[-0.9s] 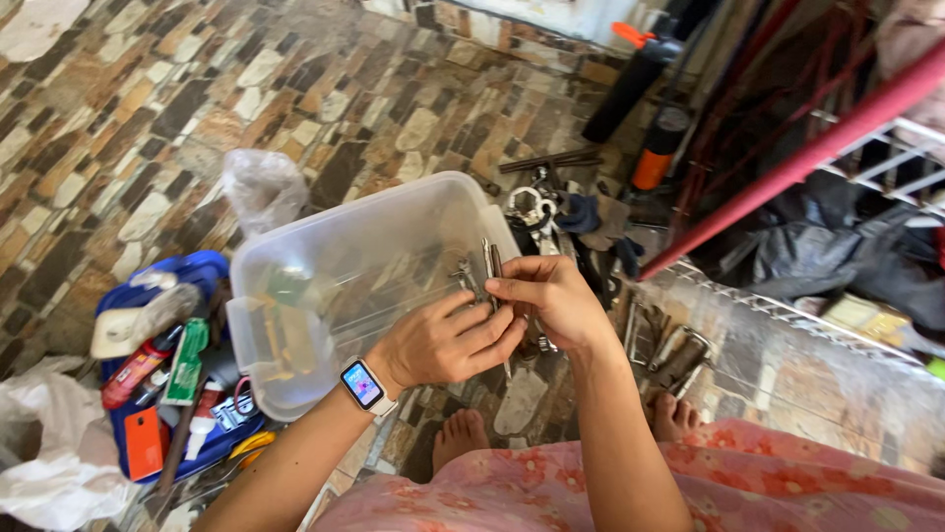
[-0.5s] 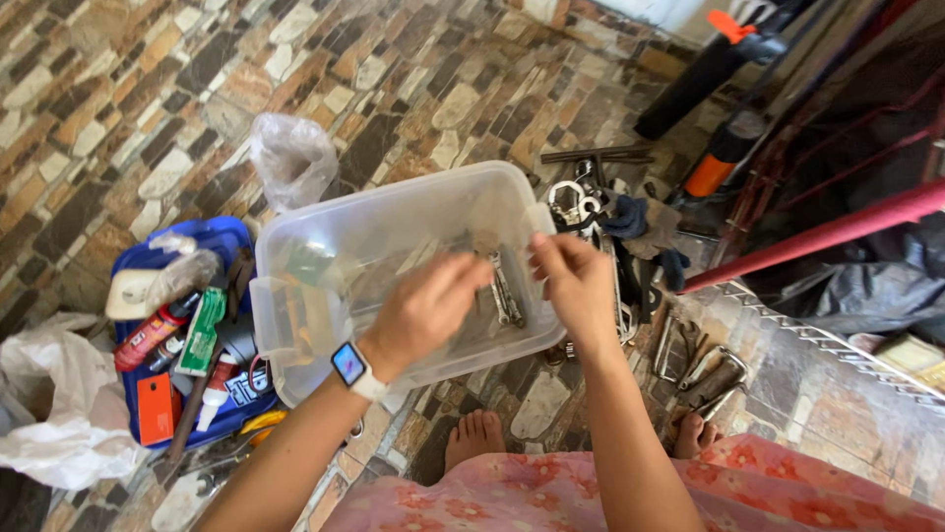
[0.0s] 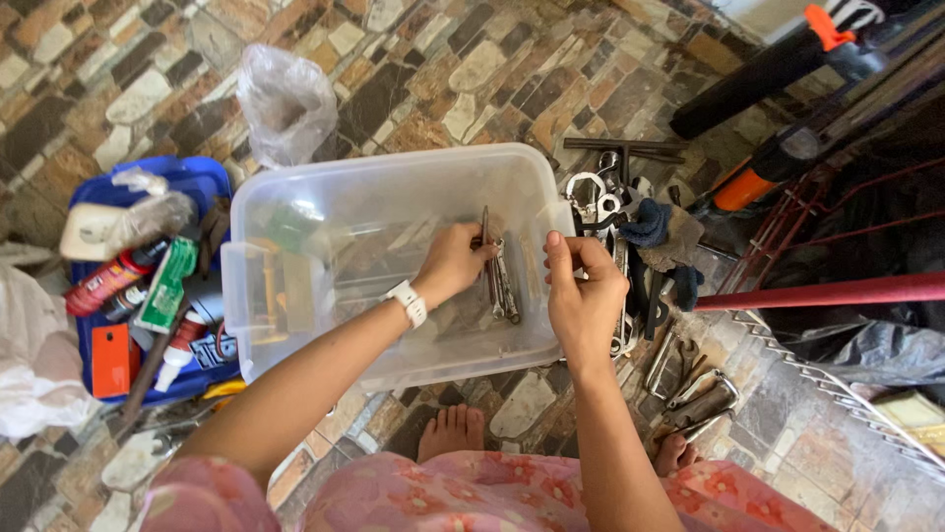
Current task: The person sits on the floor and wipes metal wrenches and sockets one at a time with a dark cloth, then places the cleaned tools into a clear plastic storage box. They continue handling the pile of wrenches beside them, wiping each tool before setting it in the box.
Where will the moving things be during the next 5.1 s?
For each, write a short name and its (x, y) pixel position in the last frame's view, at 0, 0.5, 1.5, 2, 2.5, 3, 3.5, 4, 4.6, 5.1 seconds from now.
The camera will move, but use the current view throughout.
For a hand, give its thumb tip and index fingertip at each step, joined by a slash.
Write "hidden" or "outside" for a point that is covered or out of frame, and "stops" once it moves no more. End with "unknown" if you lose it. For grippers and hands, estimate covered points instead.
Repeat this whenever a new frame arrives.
slim metal wrenches: (486, 251) (503, 276) (484, 284) (494, 287) (498, 288) (505, 284) stops
pair of thin chrome socket wrenches: (660, 362) (660, 362) (660, 362) (660, 362) (660, 362) (660, 362) (660, 362) (669, 348) (681, 353) (608, 321)
left hand: (495, 249)/(489, 248) (507, 269)/(495, 254) (484, 272)/(463, 250) (505, 279)/(482, 257) (505, 254)/(482, 255) (516, 244)/(499, 239) (633, 353)/(634, 324) (615, 339)/(615, 321) (612, 338)/(614, 323) (606, 319)/(612, 303)
right hand: (554, 237)/(550, 251) (550, 236)/(550, 248) (543, 241)/(545, 250) (542, 241)/(544, 252) (544, 243)/(546, 252) (553, 238)/(550, 248) (683, 302)/(673, 304) (656, 348)/(680, 354) (673, 349)/(678, 356) (603, 333)/(597, 326)

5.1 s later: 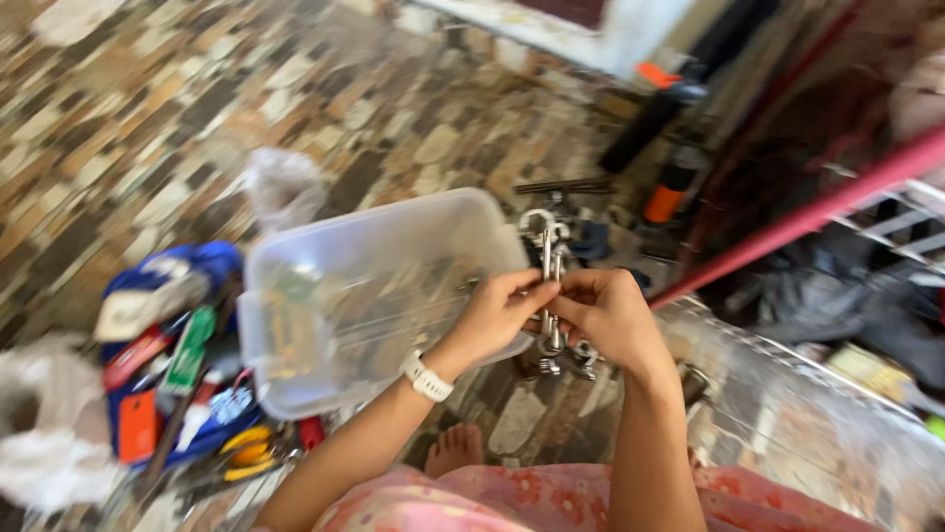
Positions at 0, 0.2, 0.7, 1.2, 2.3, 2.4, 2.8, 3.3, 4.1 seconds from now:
pair of thin chrome socket wrenches: (551, 285) (491, 262) (465, 286) (488, 308) (483, 312) hidden hidden hidden hidden
L-shaped chrome socket wrench: (696, 403) (696, 403) (696, 403) (696, 403) (696, 403) (696, 403) (691, 402) (685, 401) (646, 373)
left hand: (551, 287)/(558, 279) (497, 255)/(507, 260) (474, 283)/(467, 290) (494, 299)/(486, 308) (468, 275)/(470, 274) (483, 269)/(487, 256) (570, 339)/(578, 333) (555, 331)/(575, 321) (557, 326)/(582, 319)
right hand: (551, 300)/(547, 297) (491, 281)/(492, 272) (508, 247)/(509, 244) (497, 246)/(497, 241) (503, 247)/(500, 239) (517, 242)/(511, 235) (649, 312)/(649, 319) (687, 378)/(704, 397) (641, 356)/(667, 371)

